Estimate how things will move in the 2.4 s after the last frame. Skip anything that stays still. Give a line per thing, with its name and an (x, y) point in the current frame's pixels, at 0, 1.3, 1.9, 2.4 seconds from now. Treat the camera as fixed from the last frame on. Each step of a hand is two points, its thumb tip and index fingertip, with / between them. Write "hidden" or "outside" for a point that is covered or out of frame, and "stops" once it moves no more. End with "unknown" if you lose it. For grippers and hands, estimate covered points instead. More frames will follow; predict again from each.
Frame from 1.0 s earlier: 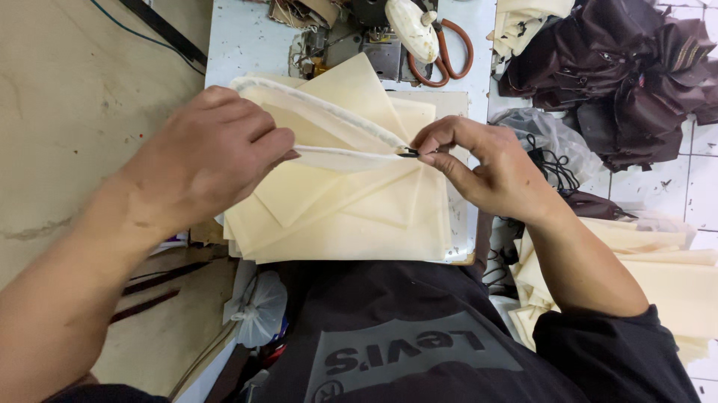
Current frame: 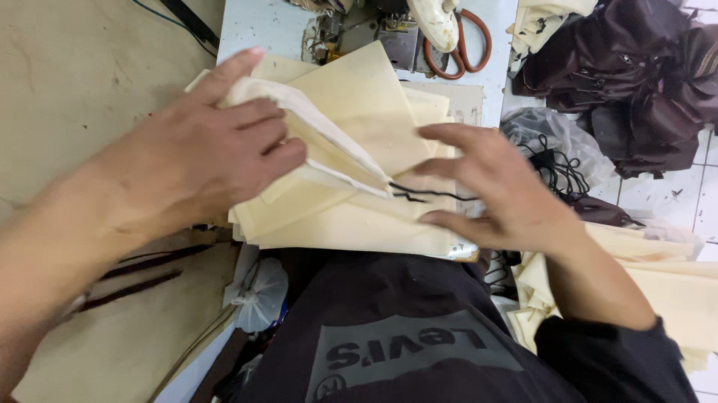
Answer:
cream fabric pouch with black drawstring: (317, 143) (289, 116) (316, 137) (300, 126)
left hand: (235, 146)/(268, 155) (217, 107)/(203, 112) (215, 108)/(225, 133) (193, 113)/(212, 127)
right hand: (420, 220)/(413, 175) (457, 159)/(462, 158) (407, 201)/(404, 151) (423, 164)/(457, 167)

